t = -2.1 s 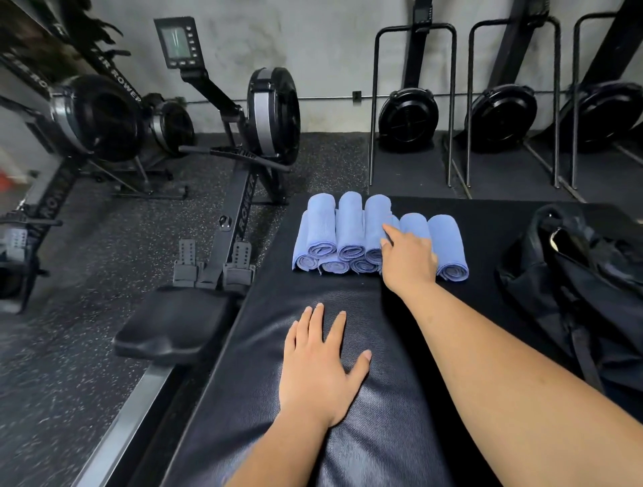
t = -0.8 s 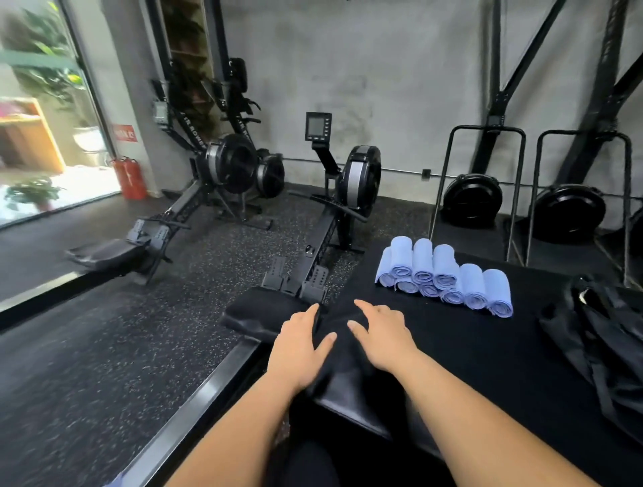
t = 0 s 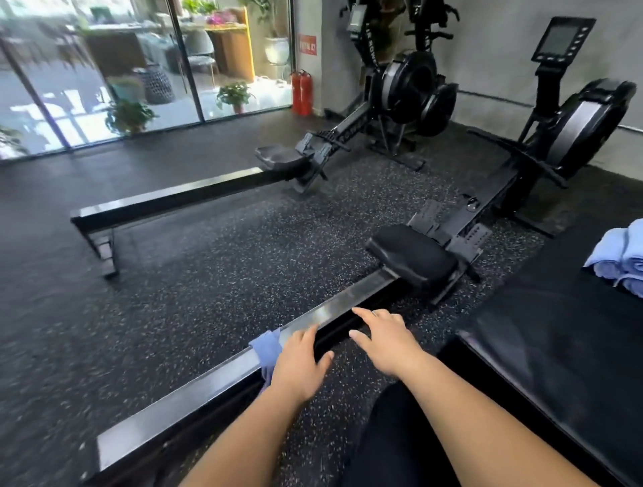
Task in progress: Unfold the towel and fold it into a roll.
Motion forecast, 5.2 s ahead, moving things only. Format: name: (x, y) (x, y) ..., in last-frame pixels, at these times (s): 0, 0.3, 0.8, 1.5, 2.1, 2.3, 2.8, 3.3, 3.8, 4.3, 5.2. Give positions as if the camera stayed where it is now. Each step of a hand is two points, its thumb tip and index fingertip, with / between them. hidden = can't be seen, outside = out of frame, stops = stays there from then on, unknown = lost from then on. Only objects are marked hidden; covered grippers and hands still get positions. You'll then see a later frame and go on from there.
blue microfiber towel with logo: (267, 351) (267, 351) (267, 351) (278, 341) (324, 337) (353, 336) (477, 324) outside outside outside outside
left hand: (331, 349)/(315, 323) (301, 370)/(284, 347) (287, 372)/(275, 361) (277, 357)/(275, 345) (319, 319)/(329, 306) (350, 304)/(358, 286) (498, 267)/(493, 267) outside outside outside outside
right hand: (353, 328)/(356, 306) (319, 362)/(321, 339) (297, 365)/(300, 347) (302, 354)/(304, 341) (339, 324)/(337, 312) (370, 306)/(369, 306) (539, 274)/(538, 273) outside outside outside outside

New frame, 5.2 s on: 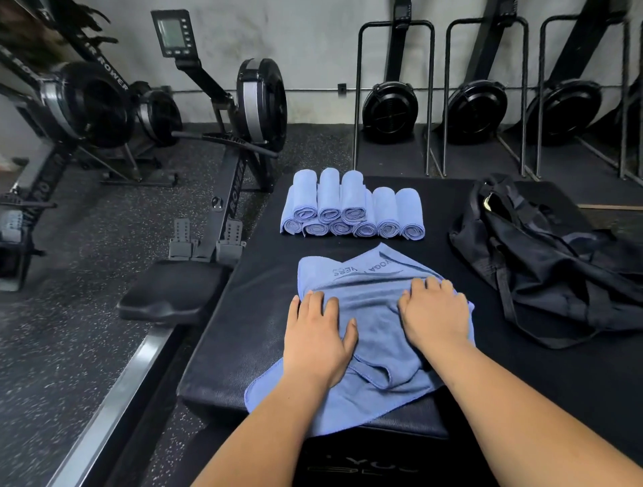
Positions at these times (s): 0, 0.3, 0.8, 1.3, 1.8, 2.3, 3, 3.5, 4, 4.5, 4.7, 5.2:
blue microfiber towel with logo: (367, 336) (367, 337) (368, 333) (371, 335) (373, 333) (377, 336) (377, 340) (382, 333) (383, 335) (391, 320) (389, 313) (382, 315)
left hand: (352, 319)/(332, 315) (362, 323)/(341, 296) (369, 325)/(344, 286) (359, 315)/(330, 282) (384, 358)/(376, 327) (343, 336)/(335, 343) (357, 384)/(356, 357) (355, 397)/(355, 361) (352, 425)/(340, 397) (314, 308)/(313, 310) (324, 282)/(316, 267) (338, 332)/(338, 308)
right hand: (412, 293)/(422, 293) (398, 301)/(393, 271) (381, 290)/(394, 259) (384, 288)/(410, 263) (393, 380)/(390, 323) (432, 356)/(442, 353) (413, 379)/(422, 375) (445, 364)/(437, 357) (453, 346)/(452, 352) (475, 306)/(475, 319) (464, 287)/(465, 285) (446, 333)/(440, 319)

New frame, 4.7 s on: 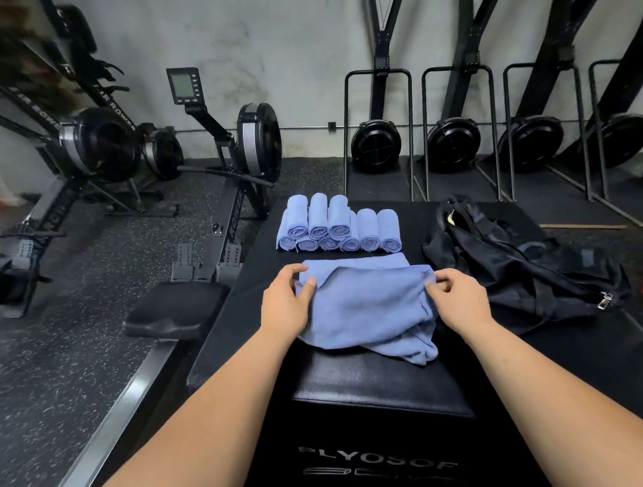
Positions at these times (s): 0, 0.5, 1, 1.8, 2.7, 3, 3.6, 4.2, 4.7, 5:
blue microfiber towel with logo: (367, 306) (364, 313) (366, 340) (368, 330) (368, 331) (367, 330) (366, 321) (376, 268) (358, 234) (371, 255)
left hand: (312, 281)/(305, 270) (326, 326)/(326, 306) (310, 330)/(310, 330) (302, 270)/(304, 275) (304, 278)/(303, 281) (305, 277)/(304, 279) (298, 274)/(300, 273) (280, 194)/(285, 195) (253, 156)/(259, 155) (248, 153)/(251, 156)
right hand: (428, 283)/(429, 281) (419, 326)/(414, 315) (433, 337)/(427, 332) (418, 274)/(416, 274) (406, 274)/(410, 278) (408, 270)/(411, 271) (416, 261)/(419, 264) (466, 184)/(470, 189) (471, 150)/(481, 153) (476, 146)/(486, 153)

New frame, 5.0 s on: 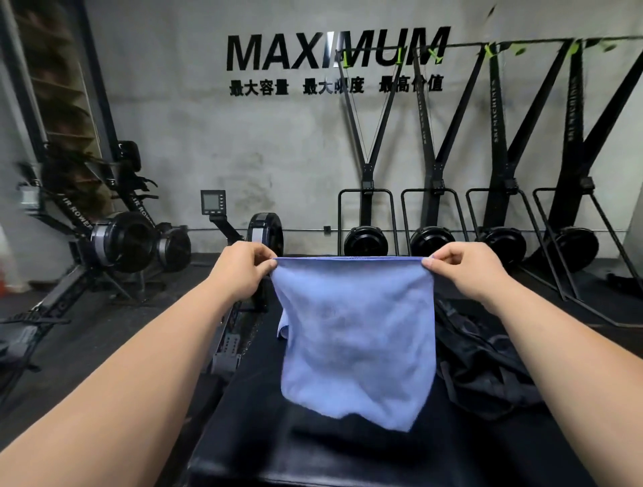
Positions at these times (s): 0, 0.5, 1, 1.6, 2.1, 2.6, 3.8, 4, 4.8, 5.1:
blue microfiber towel with logo: (357, 337) (346, 327) (356, 359) (356, 427) (353, 410) (349, 409) stops
left hand: (272, 263)/(273, 265) (274, 271)/(272, 273) (278, 269)/(278, 268) (285, 354)/(293, 354) (331, 390)/(316, 369) (324, 393)/(313, 376) (375, 441)/(364, 413) (375, 440)/(364, 415) stops
right hand: (421, 263)/(429, 267) (425, 278)/(432, 282) (438, 271)/(440, 275) (409, 350)/(411, 355) (373, 385)/(385, 363) (398, 398)/(393, 386) (394, 452)/(400, 421) (402, 463)/(400, 411) (434, 454)/(412, 434) (420, 463)/(415, 441)

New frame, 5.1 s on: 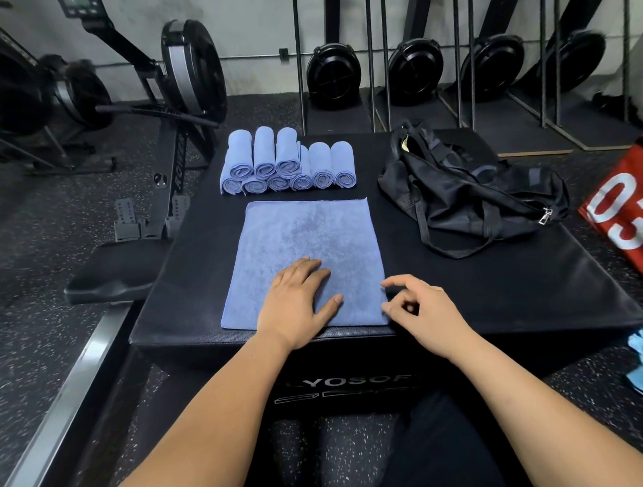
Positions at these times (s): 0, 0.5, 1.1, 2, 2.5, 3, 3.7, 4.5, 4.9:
blue microfiber towel with logo: (306, 263) (309, 264) (308, 267) (302, 263) (303, 261) (306, 277) (303, 261) (308, 252) (309, 251)
left hand: (338, 294)/(326, 271) (342, 298)/(330, 270) (279, 326)/(273, 282) (253, 331)/(255, 318) (238, 306)/(239, 299) (227, 313)/(226, 314) (213, 253)/(206, 248) (247, 245)/(248, 232) (254, 252)/(245, 228)
right hand: (386, 308)/(383, 289) (394, 304)/(387, 292) (362, 323)/(359, 280) (379, 310)/(382, 312) (388, 301)/(386, 296) (397, 300)/(398, 300) (381, 231)/(379, 227) (367, 232)/(363, 222) (369, 236)/(365, 221)

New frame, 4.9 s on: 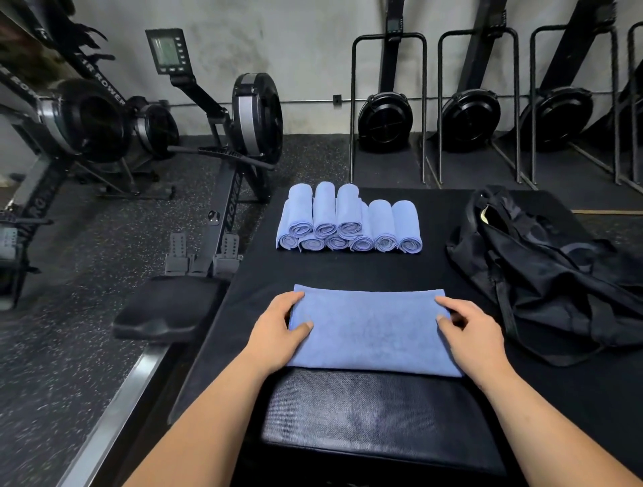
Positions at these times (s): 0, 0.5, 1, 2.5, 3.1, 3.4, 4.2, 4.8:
blue microfiber towel with logo: (370, 330) (369, 331) (370, 334) (397, 342) (395, 343) (389, 342) (395, 349) (398, 350)
left hand: (308, 325)/(301, 295) (305, 330)/(297, 293) (293, 346)/(296, 324) (353, 376)/(336, 331) (351, 371)/(337, 329) (354, 377)/(345, 332) (360, 403)/(376, 381) (363, 409)/(364, 393)
right hand: (441, 321)/(436, 302) (434, 344)/(437, 314) (447, 358)/(443, 335) (395, 356)/(413, 320) (362, 340)/(376, 319) (380, 362)/(383, 326) (428, 407)/(420, 374) (431, 427)/(424, 406)

